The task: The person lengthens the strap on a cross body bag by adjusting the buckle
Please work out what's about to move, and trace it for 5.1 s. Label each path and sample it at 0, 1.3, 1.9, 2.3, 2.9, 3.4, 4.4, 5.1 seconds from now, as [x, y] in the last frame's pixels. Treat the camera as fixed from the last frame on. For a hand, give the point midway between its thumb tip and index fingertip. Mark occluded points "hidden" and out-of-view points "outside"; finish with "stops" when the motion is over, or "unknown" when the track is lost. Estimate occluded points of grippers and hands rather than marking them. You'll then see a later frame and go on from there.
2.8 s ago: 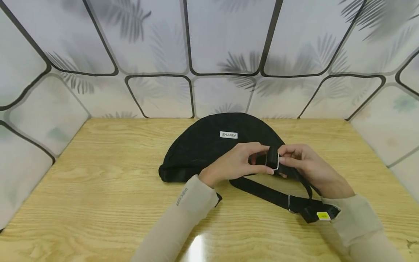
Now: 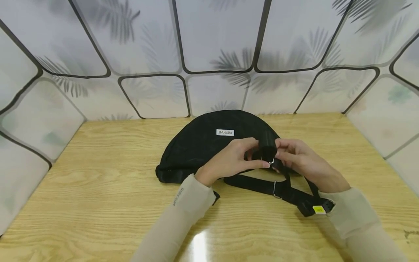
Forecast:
left hand: [266, 161] [264, 154] [262, 154] [260, 157] [260, 160] [259, 161] [238, 162] [221, 160]
right hand: [271, 155] [262, 149] [264, 152] [265, 156] [267, 162] [271, 161] [280, 158] [284, 161]

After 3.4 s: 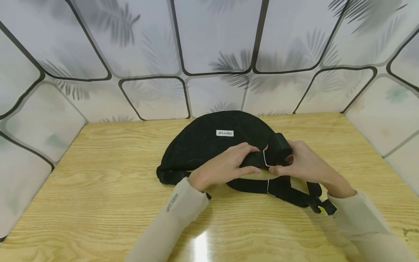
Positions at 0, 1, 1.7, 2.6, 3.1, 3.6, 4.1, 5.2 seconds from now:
left hand: [258, 160] [237, 162] [220, 161] [194, 158] [188, 163] [205, 165] [227, 169] [231, 181]
right hand: [270, 161] [279, 158] [283, 161] [282, 161] [277, 167] [284, 175] [302, 188] [291, 193]

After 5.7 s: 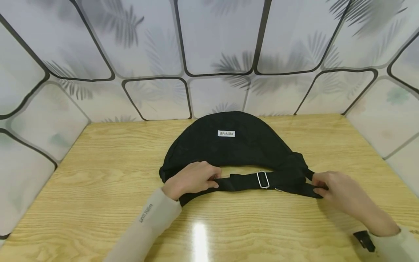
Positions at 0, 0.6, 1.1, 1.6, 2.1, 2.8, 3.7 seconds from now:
left hand: [217, 186] [202, 189] [199, 192] [188, 194] [179, 193] [151, 183] [156, 189]
right hand: [314, 191] [332, 178] [321, 183] [331, 178] [335, 179] [333, 179] [328, 185]

